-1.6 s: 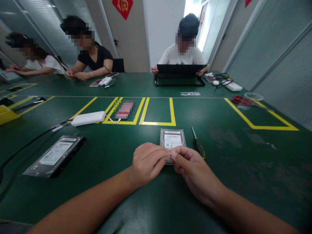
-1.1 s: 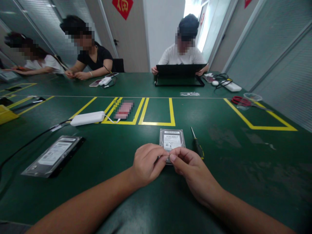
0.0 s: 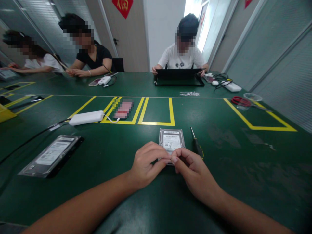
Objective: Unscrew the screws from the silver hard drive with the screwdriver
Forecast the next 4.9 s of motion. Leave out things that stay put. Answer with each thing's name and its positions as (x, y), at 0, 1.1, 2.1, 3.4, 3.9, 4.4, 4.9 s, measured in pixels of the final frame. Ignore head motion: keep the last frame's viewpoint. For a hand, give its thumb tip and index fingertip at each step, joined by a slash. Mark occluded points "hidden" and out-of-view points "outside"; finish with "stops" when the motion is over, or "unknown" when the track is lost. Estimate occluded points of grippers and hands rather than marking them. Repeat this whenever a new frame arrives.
left hand: (169, 160)/(171, 159) (161, 152)/(162, 152) (163, 158)/(162, 159) (160, 159)/(159, 160) (161, 161)/(160, 161) stops
right hand: (172, 156)/(175, 166) (169, 163)/(165, 152) (171, 159)/(167, 151) (171, 162)/(168, 152) stops

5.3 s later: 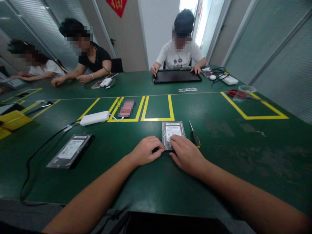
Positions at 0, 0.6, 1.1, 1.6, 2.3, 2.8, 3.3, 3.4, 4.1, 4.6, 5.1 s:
black and yellow screwdriver: (195, 135) (195, 135) (195, 135) (195, 135) (195, 133) (208, 115) (178, 114) (175, 116) (168, 129) stops
right hand: (172, 152)/(168, 143) (172, 151)/(169, 142) (171, 152)/(169, 143) (184, 139)/(185, 139) (199, 138)/(199, 135) (210, 111)/(209, 112) (179, 106)/(178, 104) (173, 112)/(172, 106) (166, 126)/(167, 124) (164, 125)/(166, 125) (163, 126)/(165, 125)

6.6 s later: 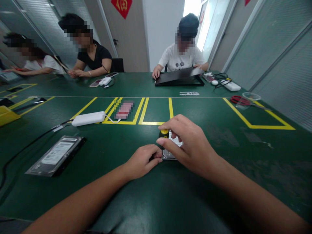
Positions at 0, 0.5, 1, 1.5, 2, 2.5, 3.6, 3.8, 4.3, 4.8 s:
right hand: (160, 140)/(159, 132) (165, 139)/(158, 132) (167, 136)/(160, 130) (161, 140)/(159, 134) (160, 140)/(160, 135) (166, 138)/(161, 134) (160, 140)/(162, 135) stops

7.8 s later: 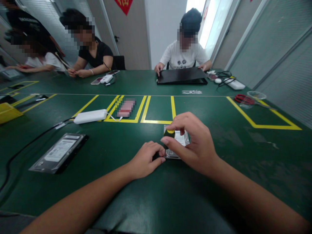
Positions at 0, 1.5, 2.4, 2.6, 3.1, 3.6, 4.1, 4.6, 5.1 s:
right hand: (165, 139)/(168, 132) (171, 137)/(166, 131) (170, 136)/(165, 132) (169, 135)/(165, 132) (169, 137)/(165, 133) (170, 138)/(163, 132) (169, 140)/(160, 134) (164, 139)/(164, 132) (166, 139)/(164, 132)

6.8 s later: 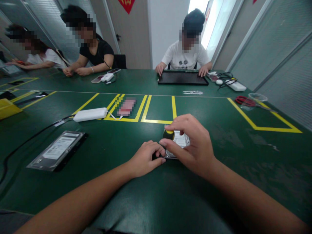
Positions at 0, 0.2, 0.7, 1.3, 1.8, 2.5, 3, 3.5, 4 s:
right hand: (166, 140)/(166, 132) (172, 136)/(166, 131) (170, 136)/(166, 130) (171, 136)/(166, 130) (171, 136)/(166, 131) (174, 136)/(164, 131) (173, 136)/(164, 131) (171, 136)/(164, 132) (169, 136)/(166, 132)

